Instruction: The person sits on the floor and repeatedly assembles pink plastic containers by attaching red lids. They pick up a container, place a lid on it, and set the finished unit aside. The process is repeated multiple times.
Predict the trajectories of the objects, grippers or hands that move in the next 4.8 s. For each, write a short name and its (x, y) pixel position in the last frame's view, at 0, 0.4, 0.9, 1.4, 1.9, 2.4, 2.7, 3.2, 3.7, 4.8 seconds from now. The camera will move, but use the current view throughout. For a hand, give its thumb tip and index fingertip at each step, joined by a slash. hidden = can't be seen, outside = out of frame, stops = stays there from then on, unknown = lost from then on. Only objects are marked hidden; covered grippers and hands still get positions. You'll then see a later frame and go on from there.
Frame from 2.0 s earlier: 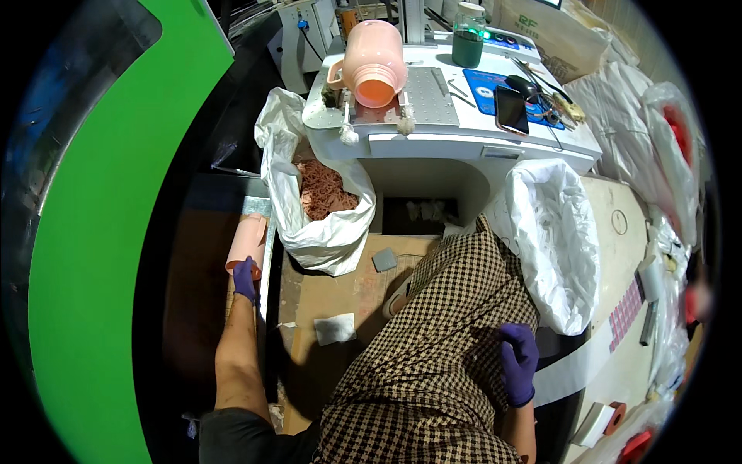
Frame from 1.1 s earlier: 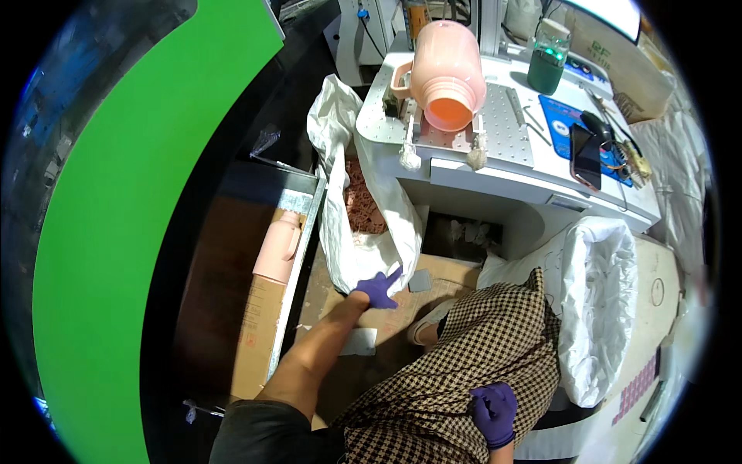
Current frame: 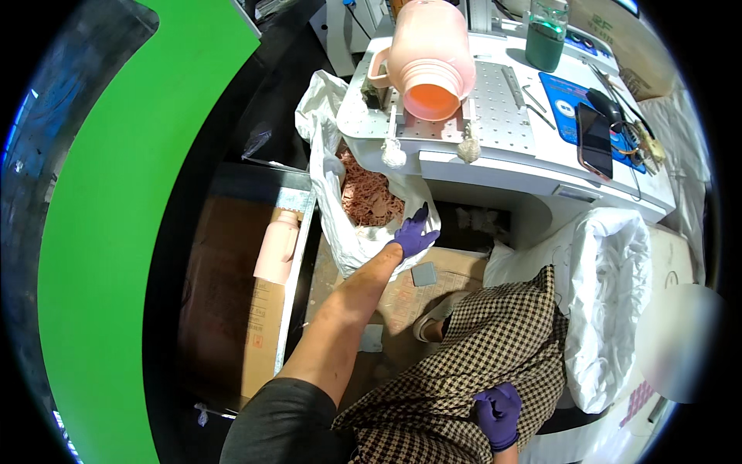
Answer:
left hand: (438, 235)/(425, 206) (433, 241)/(416, 209) (436, 244)/(420, 221) (436, 249)/(418, 220) (438, 249)/(419, 221) (415, 239)/(403, 215) (411, 235)/(399, 213) (443, 276)/(448, 253) (387, 253)/(386, 252) (296, 271)/(291, 269)
right hand: (484, 401)/(480, 398) (483, 401)/(479, 398) (482, 399)/(478, 397) (484, 399)/(480, 396) (483, 400)/(478, 395) (472, 397)/(468, 395) (472, 396)/(467, 394) (470, 399)/(466, 393) (444, 405)/(439, 394) (481, 401)/(479, 395)

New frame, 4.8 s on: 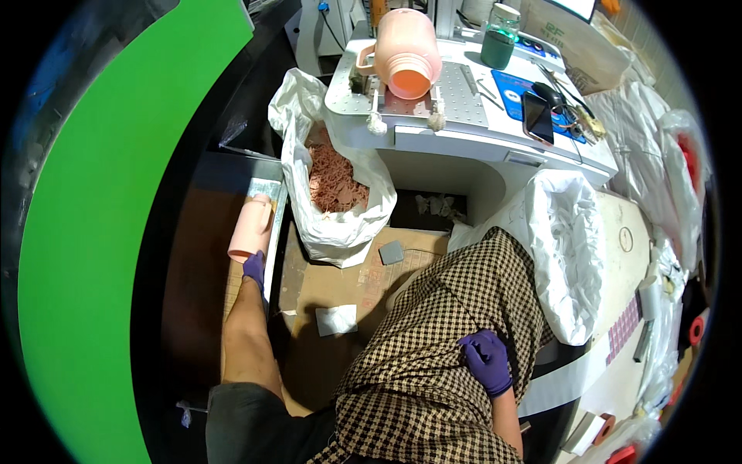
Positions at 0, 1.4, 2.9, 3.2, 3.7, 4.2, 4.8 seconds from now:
pink plastic jug with handle: (252, 229) (398, 298) (426, 285) (433, 284) (394, 318) (406, 311) (429, 299)
small pink plastic sprue: hidden (470, 339) hidden hidden (533, 335) hidden hidden
left hand: (266, 259)/(260, 258) (461, 337)/(471, 304) (503, 327)/(504, 312) (496, 325)/(500, 312) (410, 342)/(400, 301) (417, 334)/(408, 307) (433, 325)/(432, 293)
right hand: (467, 346)/(464, 341) (453, 363)/(476, 332) (512, 346)/(522, 330) (492, 371)/(499, 371) (493, 352)/(513, 323) (511, 261)/(517, 246) (555, 253)/(559, 255)

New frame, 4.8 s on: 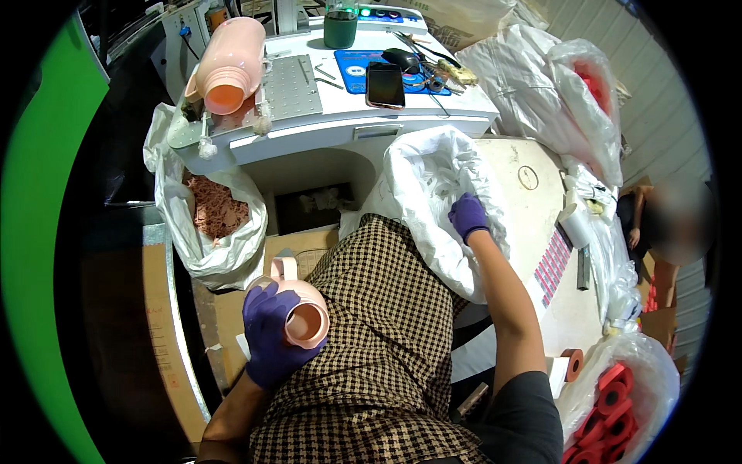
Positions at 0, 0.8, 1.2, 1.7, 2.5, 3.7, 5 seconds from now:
pink plastic jug with handle: (297, 309) (280, 303) (283, 303) (303, 295) (382, 301) (298, 288) (432, 335)
small red and grey sticker: hidden hidden hidden hidden (536, 294) hidden (362, 319)
left hand: (322, 330)/(299, 302) (329, 324)/(312, 293) (335, 336)/(326, 298) (331, 333)/(343, 306) (363, 354)/(392, 368) (295, 350)/(257, 325) (247, 104)/(225, 77)
right hand: (453, 213)/(458, 213) (326, 332)/(314, 322) (340, 342)/(331, 334) (424, 348)/(425, 336) (541, 297)/(542, 296) (419, 194)/(426, 159) (498, 370)/(499, 350)

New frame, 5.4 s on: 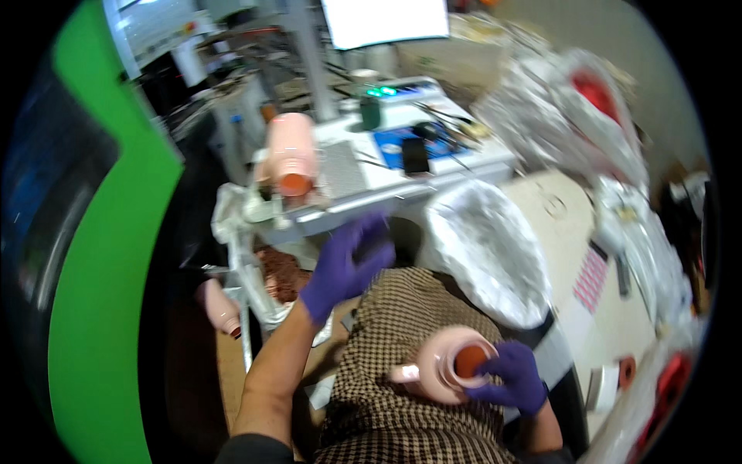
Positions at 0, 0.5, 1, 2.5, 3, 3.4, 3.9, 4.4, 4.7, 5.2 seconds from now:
pink plastic jug with handle: (450, 364) (474, 359) (491, 370) (433, 348) (450, 345) (477, 352) hidden hidden hidden hidden
red round plastic lid: hidden hidden hidden (515, 326) (513, 341) (552, 334) hidden hidden hidden hidden
left hand: (392, 258)/(379, 218) (391, 294)/(404, 276) (413, 317)/(429, 285) (334, 348)/(349, 335) (351, 346)/(354, 328) (398, 364)/(395, 321) (258, 348)/(260, 341) outside (286, 460)/(281, 463) (259, 428)/(245, 406)
right hand: (469, 392)/(479, 373) (560, 381)/(576, 360) unknown

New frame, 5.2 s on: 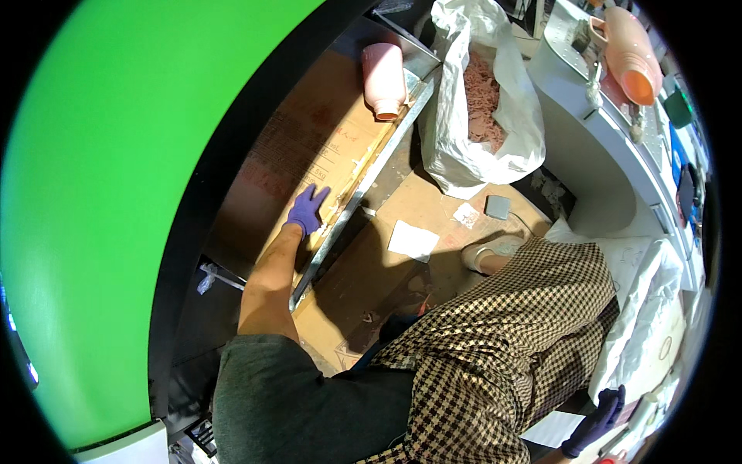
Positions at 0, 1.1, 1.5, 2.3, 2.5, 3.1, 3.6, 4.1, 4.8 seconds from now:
bunch of pink plastic scraps: (326, 225) (321, 231) (314, 235) (301, 241) (305, 204) hidden hidden hidden hidden
left hand: (318, 219)/(326, 188) (315, 240)/(326, 201) (321, 231)/(337, 198) (304, 239)/(303, 231) (305, 201)/(303, 199) (468, 98)/(470, 76) (328, 218)/(329, 210) (339, 194)/(339, 201) (437, 215)/(420, 118)
right hand: (614, 399)/(619, 386) (574, 378)/(576, 370) (568, 379)/(572, 368) (555, 377)/(563, 365) (554, 378)/(563, 366) (552, 381)/(562, 369) (561, 378)/(570, 367) (565, 378)/(574, 367) (555, 377)/(562, 364)

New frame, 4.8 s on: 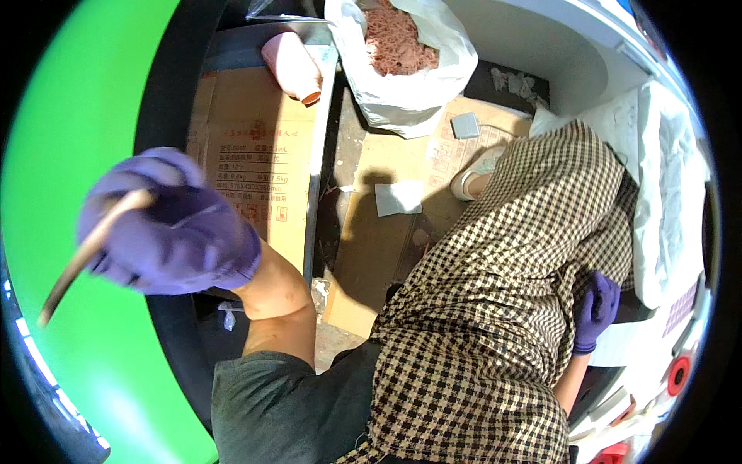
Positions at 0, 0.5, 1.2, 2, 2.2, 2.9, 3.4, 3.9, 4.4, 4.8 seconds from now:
pink plastic jug with handle: (292, 67) (292, 67) (292, 67) (292, 67) (292, 67) (288, 72) (263, 144) (564, 226) (559, 193) (593, 202)
thin brown stick: (88, 249) hidden hidden (476, 173) hidden hidden hidden hidden hidden hidden
left hand: (166, 233)/(109, 193) (390, 148)/(385, 132) (457, 222)/(456, 216) (480, 175)/(486, 163) (490, 200)/(493, 194) (290, 96)/(299, 101) (230, 150)/(233, 146) (543, 257)/(556, 224) (566, 283)/(585, 271) (575, 278)/(611, 272)
right hand: (593, 292)/(597, 275) (590, 298)/(595, 282) (588, 293)/(593, 280) (586, 300)/(591, 286) (586, 299)/(591, 285) (581, 299)/(591, 284) (581, 294)/(589, 281) (580, 309)/(598, 292) (529, 266)/(538, 252) (554, 303)/(570, 280)

